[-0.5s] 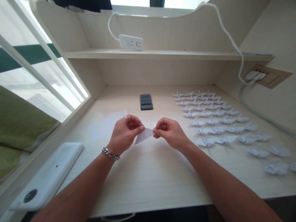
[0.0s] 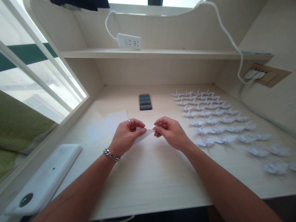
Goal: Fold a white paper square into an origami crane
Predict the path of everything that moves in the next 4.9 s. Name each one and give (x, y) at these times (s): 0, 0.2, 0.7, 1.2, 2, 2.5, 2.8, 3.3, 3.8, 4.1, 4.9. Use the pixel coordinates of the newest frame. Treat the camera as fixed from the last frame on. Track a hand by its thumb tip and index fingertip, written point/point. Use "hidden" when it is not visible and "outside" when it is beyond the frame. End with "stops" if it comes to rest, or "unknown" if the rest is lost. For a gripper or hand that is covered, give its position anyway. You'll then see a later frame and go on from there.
folded white origami paper: (143, 134) (143, 134) (145, 136) (145, 135) (147, 135) (148, 138) (143, 133) (146, 133) (150, 136) stops
left hand: (148, 130)/(145, 127) (147, 128)/(143, 126) (147, 131)/(148, 130) (147, 130)/(148, 132) (149, 130)/(147, 131) (149, 132)/(149, 135) (142, 127)/(140, 128) (146, 130)/(146, 131) (147, 132)/(147, 135) (145, 134)/(146, 135) (144, 133)/(145, 137)
right hand: (154, 128)/(155, 126) (154, 125)/(153, 126) (151, 131)/(153, 137) (152, 131)/(152, 135) (153, 130)/(153, 133) (154, 134)/(152, 138) (160, 131)/(159, 134) (154, 129)/(153, 131) (157, 128)/(157, 131) stops

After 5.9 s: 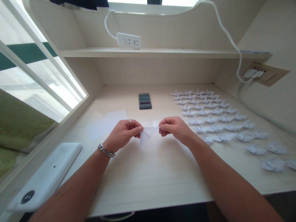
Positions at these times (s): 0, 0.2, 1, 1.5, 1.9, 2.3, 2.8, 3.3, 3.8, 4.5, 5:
folded white origami paper: (148, 135) (145, 128) (147, 122) (145, 122) (145, 121) (145, 121) (145, 120) (153, 123) (150, 129) (152, 130) (154, 132)
left hand: (144, 128)/(142, 132) (143, 122)/(141, 127) (149, 126)/(143, 127) (148, 124)/(144, 125) (147, 124)/(144, 124) (147, 123)/(145, 123) (148, 123)/(145, 123) (153, 128)/(151, 125) (148, 124)/(147, 121) (151, 127)/(149, 124) (154, 129)/(150, 127)
right hand: (160, 127)/(160, 129) (158, 122)/(158, 126) (152, 127)/(150, 127) (150, 129)/(148, 127) (148, 128)/(148, 125) (148, 129)/(148, 126) (149, 127)/(149, 126) (154, 125)/(151, 125) (156, 127)/(149, 125) (156, 130)/(148, 126) (154, 129)/(151, 127)

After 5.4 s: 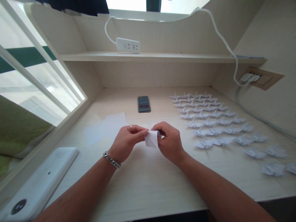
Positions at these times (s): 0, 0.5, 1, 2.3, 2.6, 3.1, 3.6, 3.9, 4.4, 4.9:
folded white origami paper: (152, 138) (150, 139) (147, 131) (149, 132) (149, 133) (150, 134) (152, 129) stops
left hand: (150, 132)/(148, 133) (150, 135)/(150, 133) (146, 127)/(143, 128) (151, 131)/(149, 125) (151, 131)/(149, 125) (152, 132)/(149, 128) (155, 135)/(151, 139) (154, 134)/(150, 140) (154, 135)/(146, 140) (153, 136)/(145, 140)
right hand: (152, 133)/(152, 133) (151, 134)/(152, 134) (149, 130)/(151, 127) (152, 127)/(149, 120) (151, 128)/(147, 122) (150, 128)/(149, 125) (154, 123)/(154, 124) (152, 126)/(154, 124) (150, 131)/(153, 126) (150, 132)/(153, 126)

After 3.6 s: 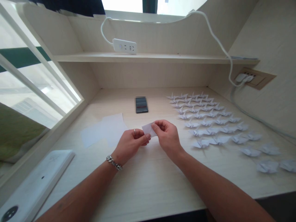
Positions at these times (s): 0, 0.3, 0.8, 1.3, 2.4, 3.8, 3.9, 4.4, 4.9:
left hand: (152, 136)/(149, 140) (151, 135)/(147, 141) (151, 136)/(143, 142) (150, 137)/(143, 141) (148, 133)/(145, 137) (151, 138)/(142, 145) (151, 138)/(142, 144) (149, 137)/(144, 141) (148, 134)/(144, 140)
right hand: (151, 124)/(152, 125) (149, 127)/(151, 125) (148, 132)/(150, 127) (147, 133)/(150, 127) (147, 131)/(151, 126) (152, 125)/(153, 125) (153, 126)/(153, 125) (150, 130)/(151, 125) (146, 134)/(148, 125)

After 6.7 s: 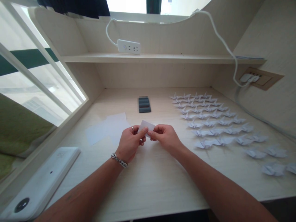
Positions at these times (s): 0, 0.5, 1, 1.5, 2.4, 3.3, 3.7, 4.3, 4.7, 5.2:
folded white origami paper: (147, 128) (147, 130) (147, 133) (148, 133) (147, 136) (148, 133) (148, 133) (151, 132) (149, 137) (146, 132)
left hand: (150, 128)/(147, 133) (147, 126)/(143, 128) (147, 127)/(145, 130) (149, 131)/(146, 132) (149, 130)/(147, 131) (147, 131)/(147, 132) (146, 131)/(146, 133) (148, 131)/(146, 131) (148, 129)/(146, 131) (144, 125)/(141, 126)
right hand: (146, 132)/(152, 137) (149, 128)/(152, 132) (150, 128)/(153, 131) (152, 127)/(152, 130) (151, 131)/(150, 133) (151, 131)/(151, 133) (151, 133)/(152, 134) (153, 129)/(152, 129) (152, 132)/(150, 134) (152, 128)/(152, 129)

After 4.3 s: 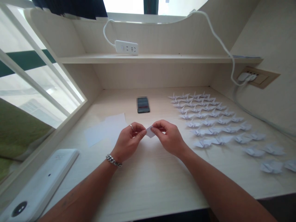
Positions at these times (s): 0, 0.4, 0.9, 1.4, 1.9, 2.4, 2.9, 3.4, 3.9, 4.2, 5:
folded white origami paper: (150, 132) (148, 137) (145, 132) (149, 134) (147, 129) (148, 135) (146, 132) (147, 133) (147, 135) (148, 132) (145, 128)
left hand: (148, 131)/(146, 131) (147, 130)/(145, 131) (143, 125)/(140, 127) (145, 128)/(141, 130) (145, 127)/(140, 128) (151, 133)/(141, 140) (150, 133)/(146, 137) (149, 131)/(147, 133) (149, 130)/(148, 131) (149, 132)/(146, 132) (146, 131)/(140, 128)
right hand: (152, 129)/(151, 130) (151, 132)/(149, 134) (151, 129)/(151, 129) (152, 129)/(153, 131) (150, 133)/(149, 130) (151, 131)/(151, 123) (150, 132)/(151, 124) (150, 132)/(151, 125) (151, 132)/(150, 126) (150, 132)/(148, 131) (151, 131)/(149, 134)

